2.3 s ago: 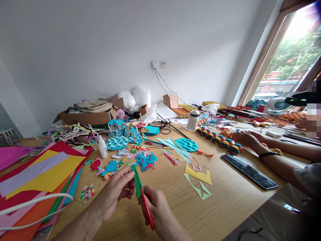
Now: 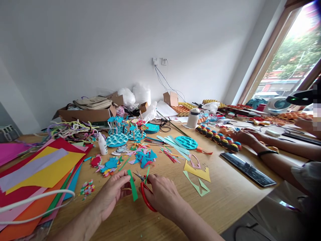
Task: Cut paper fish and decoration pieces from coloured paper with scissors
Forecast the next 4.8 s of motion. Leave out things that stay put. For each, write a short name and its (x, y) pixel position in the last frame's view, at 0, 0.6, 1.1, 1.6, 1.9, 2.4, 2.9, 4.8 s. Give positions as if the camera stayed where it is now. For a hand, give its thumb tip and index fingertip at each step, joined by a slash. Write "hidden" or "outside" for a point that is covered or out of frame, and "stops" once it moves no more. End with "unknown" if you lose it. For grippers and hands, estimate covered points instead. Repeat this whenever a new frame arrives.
red-handled scissors: (145, 189) (154, 180) (159, 176) (157, 181) (167, 182) (169, 187) stops
wide green paper strip: (132, 185) (131, 184) (131, 180) (134, 204) (122, 178) (121, 177) (114, 190) hidden
thin green paper strip: (147, 174) (145, 181) (143, 187) (143, 187) (143, 187) (141, 190) (139, 189) (120, 156)
thin green paper strip: (124, 164) (124, 164) (124, 164) (124, 164) (124, 164) (124, 164) (124, 164) (120, 156)
left hand: (133, 176)/(131, 178) (132, 175)/(131, 175) (131, 172)/(130, 173) (136, 190)/(135, 193) (122, 170)/(120, 171) (121, 170)/(120, 171) (115, 178)/(117, 180) unknown
right hand: (144, 185)/(149, 188) (152, 167)/(149, 190) (157, 162)/(152, 184) (160, 183)/(160, 183) (171, 180)/(173, 184) (147, 185)/(143, 185) (151, 184)/(149, 185) (130, 158)/(128, 160)

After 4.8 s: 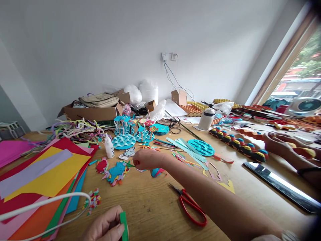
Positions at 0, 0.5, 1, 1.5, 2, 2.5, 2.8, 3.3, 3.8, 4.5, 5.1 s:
red-handled scissors: (189, 204) (189, 204) (189, 204) (189, 204) (189, 203) (189, 203) (181, 196) (164, 192) (173, 225) (166, 231) (165, 229)
wide green paper strip: hidden hidden hidden (151, 187) (149, 187) (143, 186) (148, 187) (147, 182) (140, 174) (143, 177) (144, 177)
thin green paper strip: (130, 165) (160, 161) (186, 159) hidden hidden hidden hidden hidden hidden hidden hidden
thin green paper strip: (130, 165) (161, 162) (186, 159) hidden hidden hidden hidden hidden hidden hidden hidden
right hand: (140, 166)/(138, 167) (192, 156)/(193, 156) (184, 159)/(185, 158) (152, 198)/(156, 205) (168, 200)/(170, 207) (196, 206)/(194, 207) (173, 207)/(178, 200) (154, 197)/(160, 191) (162, 215)/(170, 233) (155, 215)/(163, 233) (155, 213)/(164, 231)

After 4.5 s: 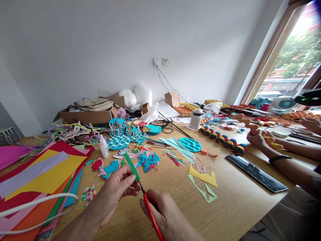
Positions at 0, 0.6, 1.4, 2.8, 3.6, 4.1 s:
wide green paper strip: (132, 167) (133, 168) (133, 169) (135, 174) (135, 178) (136, 180)

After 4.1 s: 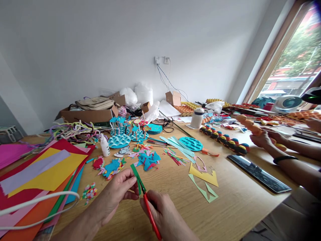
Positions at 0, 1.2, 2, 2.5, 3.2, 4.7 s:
red-handled scissors: (148, 206) (149, 205) (149, 206) (149, 206) (150, 210) (152, 211)
wide green paper strip: (136, 178) (137, 181) (139, 183) (140, 186) (141, 188) (142, 194)
left hand: (141, 177)/(139, 182) (141, 177)/(138, 183) (141, 178)/(139, 184) (142, 178)/(139, 185) (140, 177)/(139, 182) (142, 184)/(138, 191)

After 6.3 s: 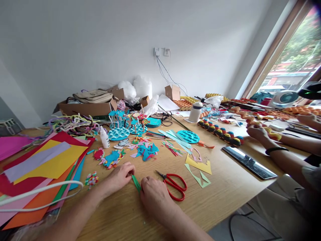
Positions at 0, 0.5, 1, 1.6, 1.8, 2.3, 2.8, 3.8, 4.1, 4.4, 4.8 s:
wide green paper strip: (136, 183) (136, 182) (136, 181) (138, 178) (140, 177) (144, 178) (148, 180) (145, 175) (167, 144) (168, 145) (172, 148)
left hand: (129, 177)/(134, 179) (130, 177)/(134, 181) (130, 180)/(136, 182) (134, 176)/(137, 180) (137, 175)/(141, 179) (138, 174)/(145, 176) (141, 177)/(149, 178) (141, 173)/(148, 175) (142, 178)/(148, 180) (143, 185)/(151, 188) (143, 185)/(150, 189)
right hand: (147, 188)/(143, 189) (139, 191)/(141, 186) (141, 187)/(140, 185) (141, 177)/(140, 179) (144, 171)/(140, 183) (145, 172)/(141, 182) (148, 178)/(148, 183) (149, 177)/(147, 181) (171, 145)/(171, 149) (172, 148)/(173, 146) (190, 153)/(191, 151)

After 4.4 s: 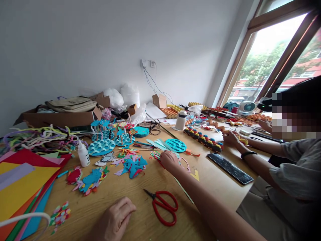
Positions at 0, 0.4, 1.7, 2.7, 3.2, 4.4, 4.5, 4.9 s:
yellow paper piece: (195, 175) (195, 175) (186, 173) (122, 212) (126, 213) hidden hidden hidden
light green paper scrap: (187, 194) (187, 194) (187, 194) (187, 194) (188, 178) (192, 151) (189, 144) (135, 146)
pink paper scrap: (186, 164) (186, 164) (186, 164) (186, 164) (186, 164) (189, 153) (187, 151) (136, 150)
left hand: (129, 211)/(138, 214) (129, 212)/(137, 215) (130, 213)/(135, 221) (122, 190)/(118, 190) (126, 199)/(118, 195) unknown
right hand: (160, 159)/(162, 156) (179, 164)/(179, 161) (190, 175)/(187, 176) (164, 196)/(163, 191) (197, 182)/(194, 184) (193, 152)/(194, 155) (190, 148)/(190, 153) (140, 147)/(141, 147)

